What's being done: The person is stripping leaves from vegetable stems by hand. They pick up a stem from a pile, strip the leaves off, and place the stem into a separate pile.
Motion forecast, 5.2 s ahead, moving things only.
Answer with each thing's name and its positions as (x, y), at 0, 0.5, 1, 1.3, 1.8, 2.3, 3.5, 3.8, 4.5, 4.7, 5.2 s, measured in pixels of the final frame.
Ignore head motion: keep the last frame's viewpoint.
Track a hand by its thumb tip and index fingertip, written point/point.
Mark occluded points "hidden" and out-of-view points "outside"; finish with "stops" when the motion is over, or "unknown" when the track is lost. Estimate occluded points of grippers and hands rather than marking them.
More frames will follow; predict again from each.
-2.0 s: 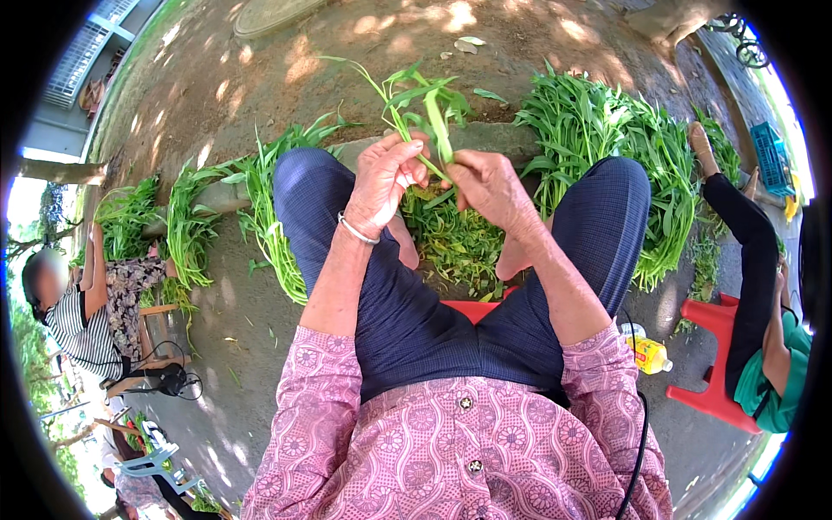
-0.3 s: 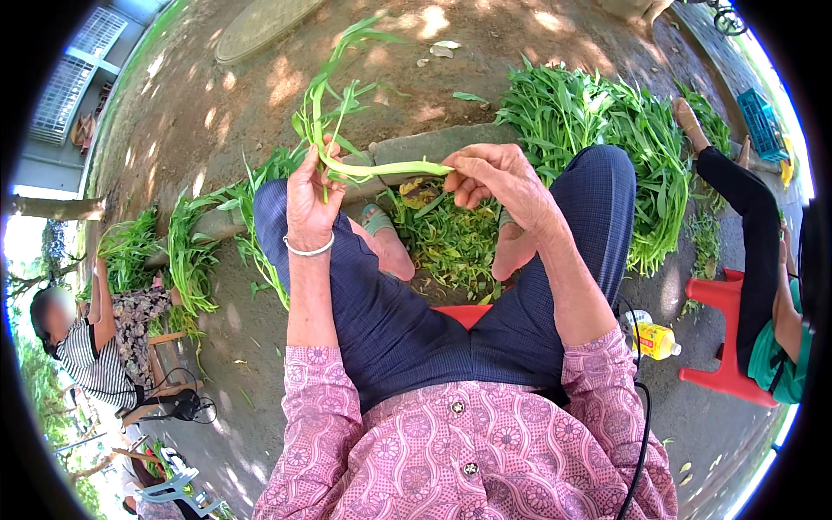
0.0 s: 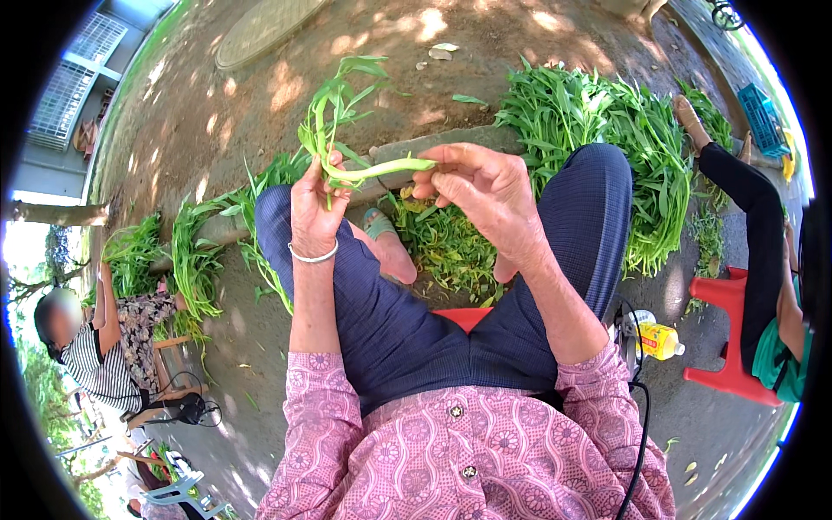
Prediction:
leafy water spinach stem: (324, 152) (310, 139) (307, 144) (310, 143) (307, 144) (307, 143) (310, 144) (315, 143) (314, 143) (310, 144) (299, 142)
left hand: (314, 156)/(330, 147) (305, 142)/(321, 131) (303, 146)/(317, 133) (306, 146)/(322, 130) (303, 146)/(320, 131) (305, 146)/(320, 131) (306, 145)/(321, 132) (314, 144)/(327, 129) (306, 144)/(324, 131) (304, 145)/(319, 131) (295, 146)/(306, 130)
right hand: (442, 178)/(425, 160) (439, 207)/(439, 198) (432, 213)/(430, 210) (432, 223)/(437, 230) (431, 220)/(439, 224) (436, 204)/(448, 211) (436, 206)/(442, 205) (431, 208)/(429, 205) (428, 237)/(431, 241) (439, 208)/(442, 209) (461, 180)/(458, 171)

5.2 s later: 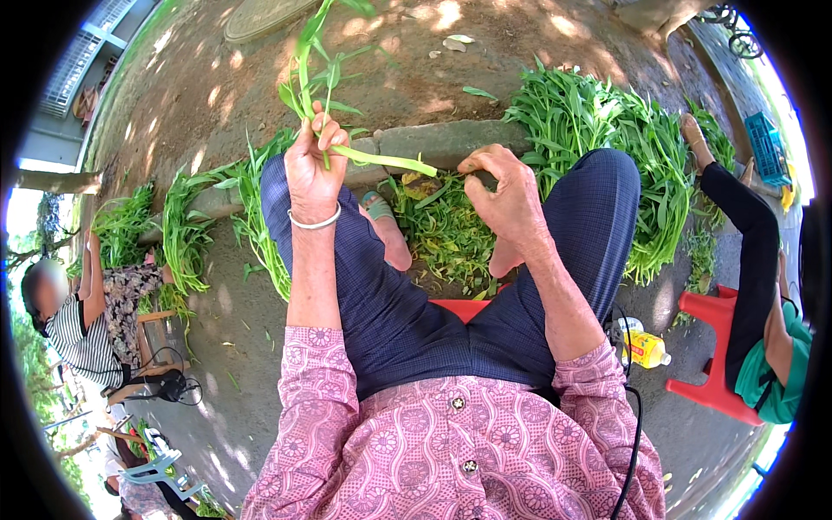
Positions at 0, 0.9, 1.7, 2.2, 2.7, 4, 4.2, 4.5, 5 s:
leafy water spinach stem: (309, 114) (325, 115) (326, 116) (327, 115) (324, 115) (318, 118) (316, 117) stops
left hand: (305, 118)/(317, 103) (319, 121)/(337, 107) (319, 120)/(338, 107) (321, 121)/(341, 107) (317, 121)/(336, 105) (308, 121)/(327, 105) (307, 121)/(326, 105) (306, 118)/(329, 99) (302, 120)/(323, 105)
right hand: (474, 169)/(471, 159) (439, 199)/(440, 191) (463, 179)/(464, 180) (430, 191)/(439, 198) (441, 198)/(435, 198) (436, 195)/(442, 187) stops

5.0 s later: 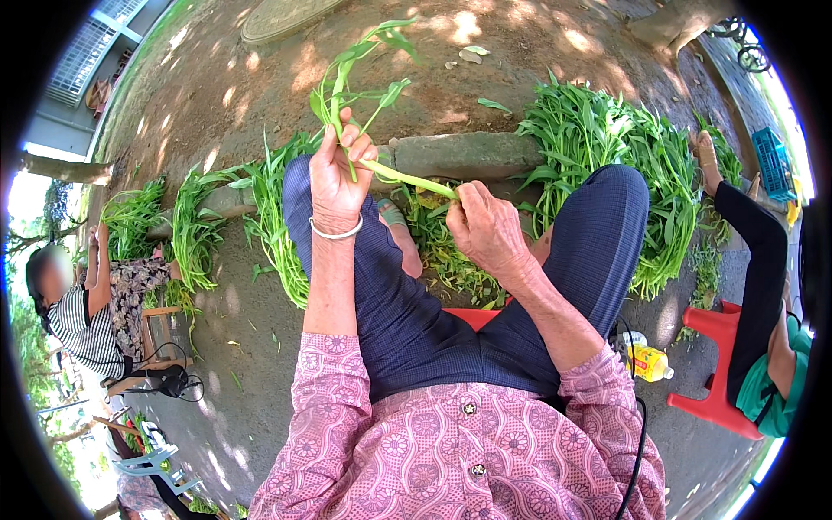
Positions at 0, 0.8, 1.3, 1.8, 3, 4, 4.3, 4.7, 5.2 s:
leafy water spinach stem: (335, 121) (335, 123) (348, 124) (345, 125) (344, 122) (348, 123) (344, 119) (346, 119) (390, 128)
left hand: (325, 125)/(347, 111) (326, 126)/(344, 113) (336, 126)/(356, 113) (335, 126)/(355, 115) (337, 125)/(355, 114) (339, 123)/(358, 114) (337, 120)/(357, 111) (337, 124)/(357, 112) (382, 135)/(409, 133)
right hand: (458, 204)/(464, 199) (458, 201)/(463, 197) (455, 212)/(457, 209) (456, 212)/(459, 209) (459, 200)/(467, 206) (449, 217)/(460, 220) (445, 233)/(456, 234) (466, 212)/(465, 209) (506, 152)/(497, 140)

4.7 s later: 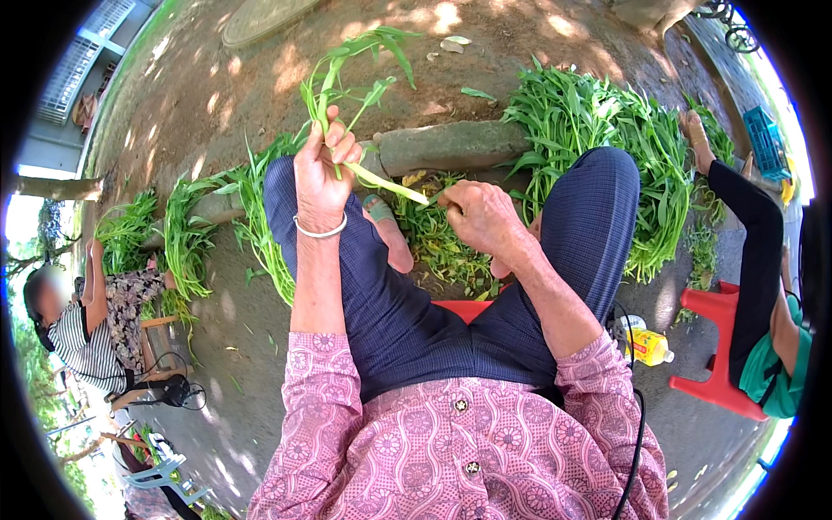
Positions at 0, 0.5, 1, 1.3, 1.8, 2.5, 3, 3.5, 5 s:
leafy water spinach stem: (322, 117) (366, 123) (384, 125) (385, 127) (384, 129) (388, 128) (380, 127) (388, 127) (388, 125)
left hand: (313, 122)/(333, 109) (358, 131)/(386, 127) (374, 135)/(401, 135) (374, 136)/(402, 136) (375, 136)/(400, 133) (382, 136)/(407, 136) (370, 134)/(398, 132) (379, 137)/(405, 139) (385, 137)/(408, 136)
right hand: (450, 203)/(449, 200) (486, 140)/(478, 128) (457, 155)/(460, 126) (459, 156)/(459, 140) (470, 162)/(467, 151) (473, 154)/(477, 161) (491, 142)/(484, 147) (466, 154)/(460, 136) (470, 154)/(471, 160)

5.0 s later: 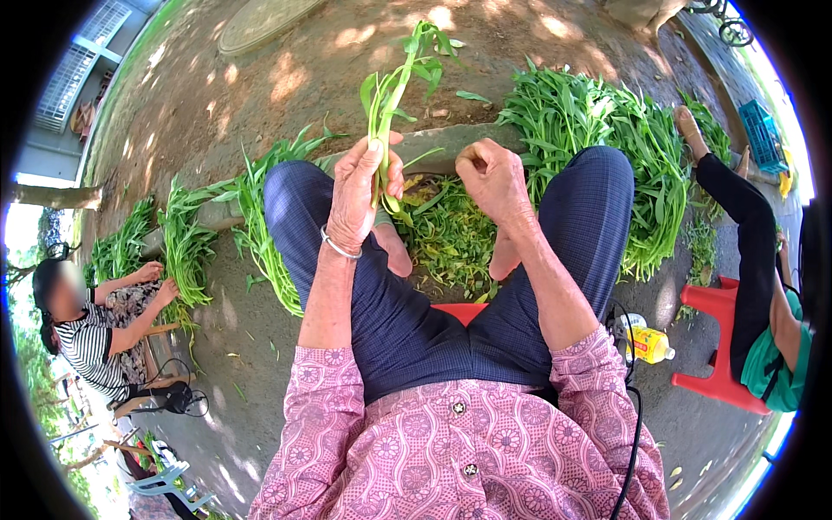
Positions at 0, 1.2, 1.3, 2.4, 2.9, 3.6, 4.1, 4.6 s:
leafy water spinach stem: (383, 130) (387, 132) (387, 132) (383, 133) (392, 134) (394, 136) (401, 137) (385, 135)
left hand: (381, 142)/(403, 141) (381, 143)/(406, 143) (381, 143)/(406, 143) (378, 142)/(404, 143) (386, 144)/(410, 146) (390, 146)/(411, 147) (397, 147)/(418, 148) (382, 144)/(405, 144)
right hand: (466, 157)/(467, 163) (448, 180)/(456, 185) (447, 179)/(457, 185) (454, 175)/(457, 178) (455, 166)/(447, 155) (445, 186)/(448, 186) (452, 162)/(452, 170) (463, 169)/(462, 173)

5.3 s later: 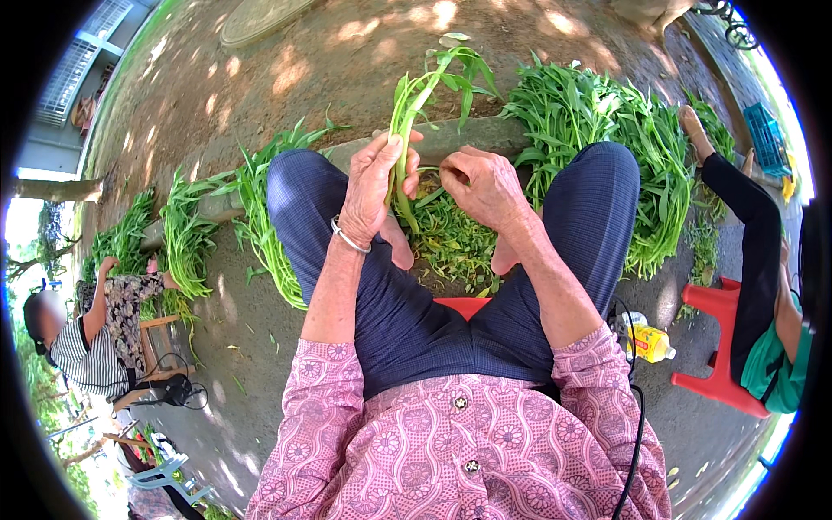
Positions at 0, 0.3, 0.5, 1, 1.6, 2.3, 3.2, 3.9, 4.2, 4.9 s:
right hand: (449, 174)/(451, 170) (450, 175)/(452, 175) (453, 163)/(453, 171) (456, 173)/(453, 183) (442, 167)/(440, 161) (444, 178)/(446, 175) (464, 170)/(459, 172) (447, 187)/(446, 185) (448, 187)/(450, 186) (459, 161)/(449, 174)

